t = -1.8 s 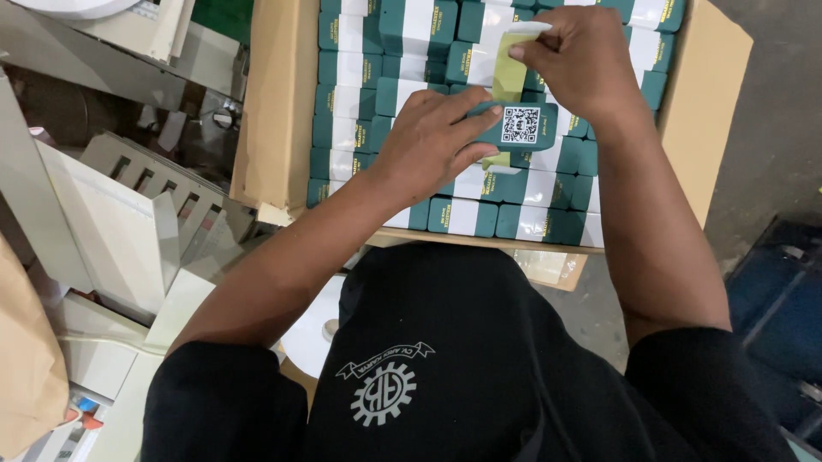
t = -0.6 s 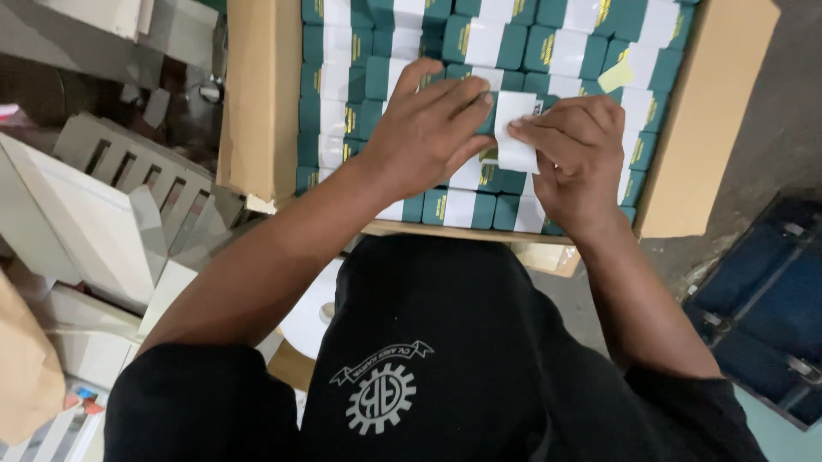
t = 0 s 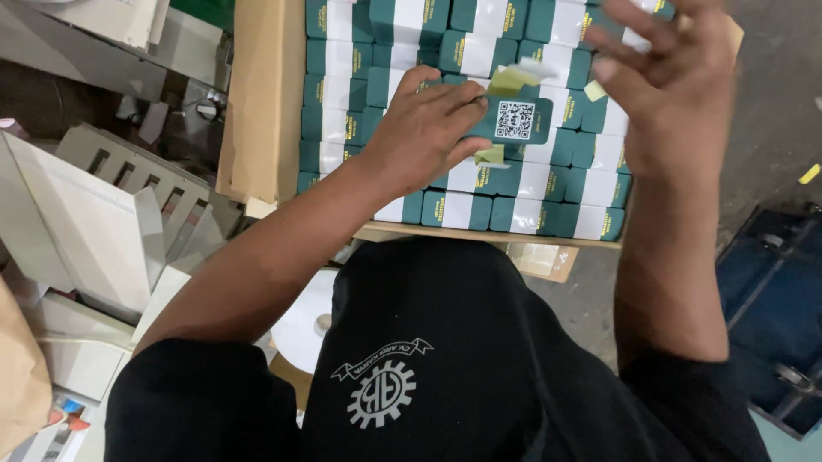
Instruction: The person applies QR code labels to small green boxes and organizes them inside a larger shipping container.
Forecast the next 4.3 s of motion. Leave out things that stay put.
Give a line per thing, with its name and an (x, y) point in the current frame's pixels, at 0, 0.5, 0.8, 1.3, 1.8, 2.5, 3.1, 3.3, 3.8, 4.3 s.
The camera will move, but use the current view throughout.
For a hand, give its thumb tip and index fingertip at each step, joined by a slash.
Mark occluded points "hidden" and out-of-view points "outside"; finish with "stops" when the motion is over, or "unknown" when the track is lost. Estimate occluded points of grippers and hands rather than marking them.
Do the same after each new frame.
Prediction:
left hand: (483, 147)/(482, 109) (482, 147)/(480, 110) (484, 148)/(483, 106) (481, 149)/(485, 108) (479, 143)/(491, 107) (483, 148)/(497, 123) (481, 146)/(493, 120) (479, 147)/(486, 126) (480, 150)/(486, 111) (472, 159)/(497, 120)
right hand: (608, 65)/outside (508, 177)/(497, 170) (503, 205)/(495, 198) (516, 163)/(508, 159) (517, 120)/(525, 119) (538, 69)/(547, 70) (520, 112)/(522, 107) (533, 131)/(514, 121) (526, 141)/(509, 133) (521, 169)/(508, 138)

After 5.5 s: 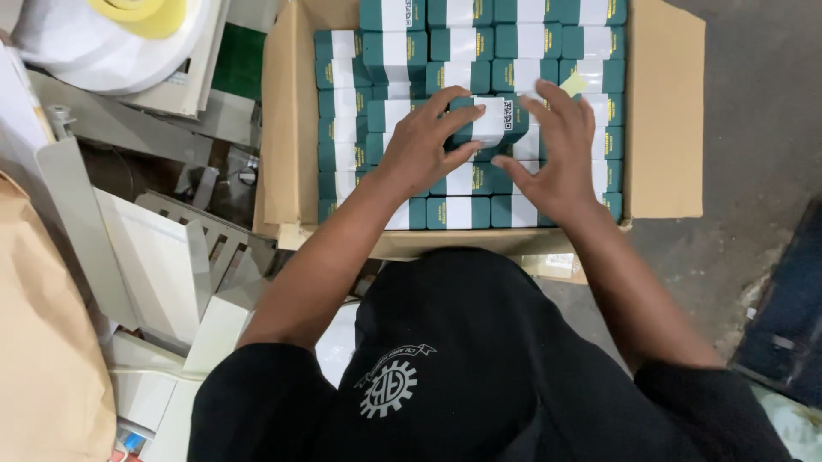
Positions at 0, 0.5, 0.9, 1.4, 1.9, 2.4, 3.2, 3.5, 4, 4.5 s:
green card bundle with QR code and white band: (488, 122) (489, 123) (511, 96) (536, 123) (528, 137) (529, 140) (501, 102) (385, 58) (385, 65) (395, 53)
left hand: (478, 149)/(481, 111) (478, 149)/(473, 90) (493, 121)/(480, 94) (482, 129)/(456, 97) (500, 164)/(527, 82) (500, 166)/(516, 98) (372, 95)/(353, 69) (389, 122)/(373, 101) (382, 126)/(356, 105) (358, 38)/(367, 27)
right hand: (498, 164)/(514, 110) (487, 149)/(525, 73) (522, 129)/(529, 87) (538, 154)/(555, 89) (523, 175)/(554, 100) (528, 178)/(546, 114) (509, 132)/(516, 75) (397, 82)/(391, 27) (393, 109)/(376, 58) (489, 38)/outside

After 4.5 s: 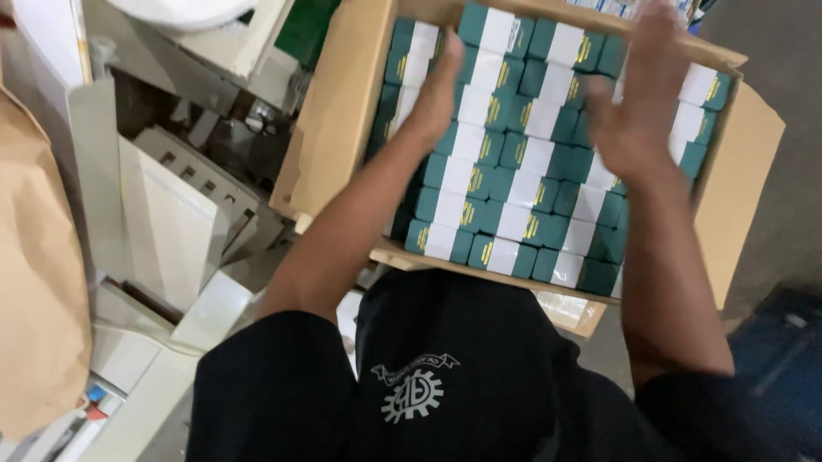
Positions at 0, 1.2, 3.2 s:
left hand: (452, 44)/(455, 28) (442, 68)/(482, 66) outside
right hand: (592, 89)/(641, 22) (713, 166)/(702, 134) outside

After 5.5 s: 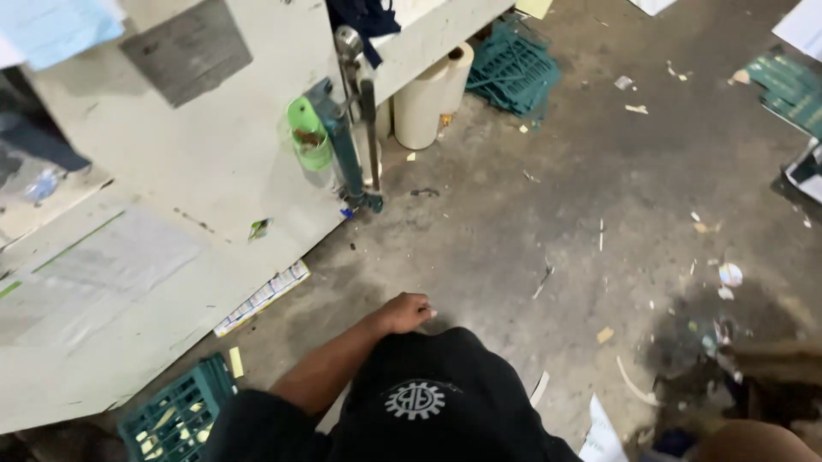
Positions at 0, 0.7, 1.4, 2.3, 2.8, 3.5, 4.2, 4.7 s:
left hand: (433, 315)/(426, 311) (479, 35)/(472, 30) outside outside outside outside outside outside
right hand: outside/(723, 420) (617, 4)/outside outside outside outside outside outside outside

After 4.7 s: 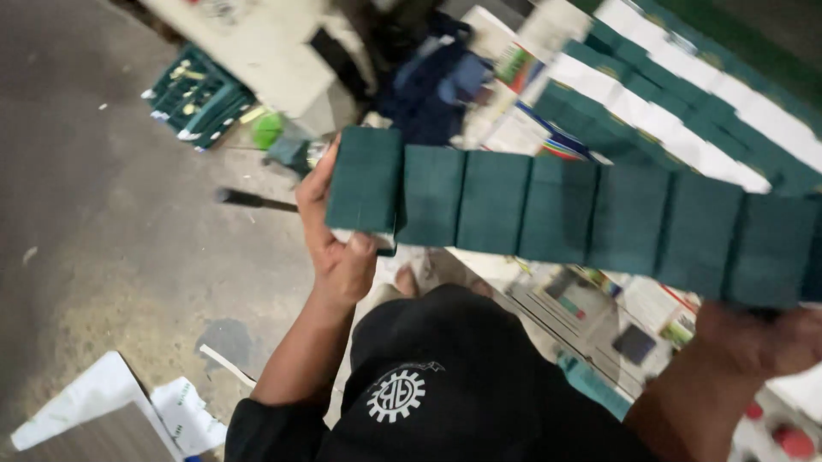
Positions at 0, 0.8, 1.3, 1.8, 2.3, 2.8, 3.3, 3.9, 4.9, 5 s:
row of green banded card bundles: (604, 221) outside outside outside outside outside outside outside outside outside
green card bundle with white band: (365, 187) outside outside outside outside outside outside outside outside outside
left hand: (374, 227)/(333, 157) outside outside outside outside outside outside outside outside outside

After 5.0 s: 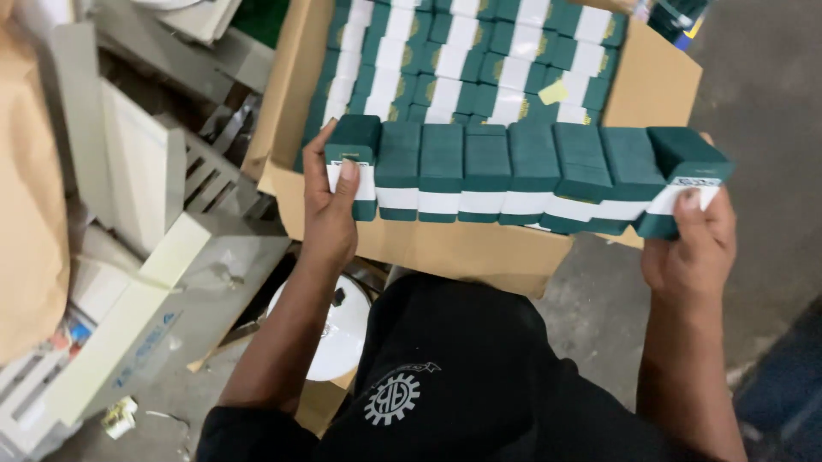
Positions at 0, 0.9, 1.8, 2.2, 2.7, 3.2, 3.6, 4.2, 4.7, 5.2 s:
row of green banded card bundles: (527, 175) (500, 148) (533, 153) (530, 151) (534, 150) (538, 152) (541, 150) (541, 150) (534, 150) (534, 150)
green card bundle with white band: (352, 164) (359, 90) outside outside outside outside outside outside outside outside
left hand: (351, 159)/(338, 123) (362, 66)/(363, 75) outside outside outside outside outside outside outside (392, 26)/(406, 13)
right hand: (692, 190)/(694, 139) (629, 119)/(620, 118) (637, 130)/(629, 140) (632, 131)/(624, 141) (636, 134)/(629, 144) (641, 136)/(634, 147) (644, 139)/(642, 154) (643, 137)/(644, 152) outside outside

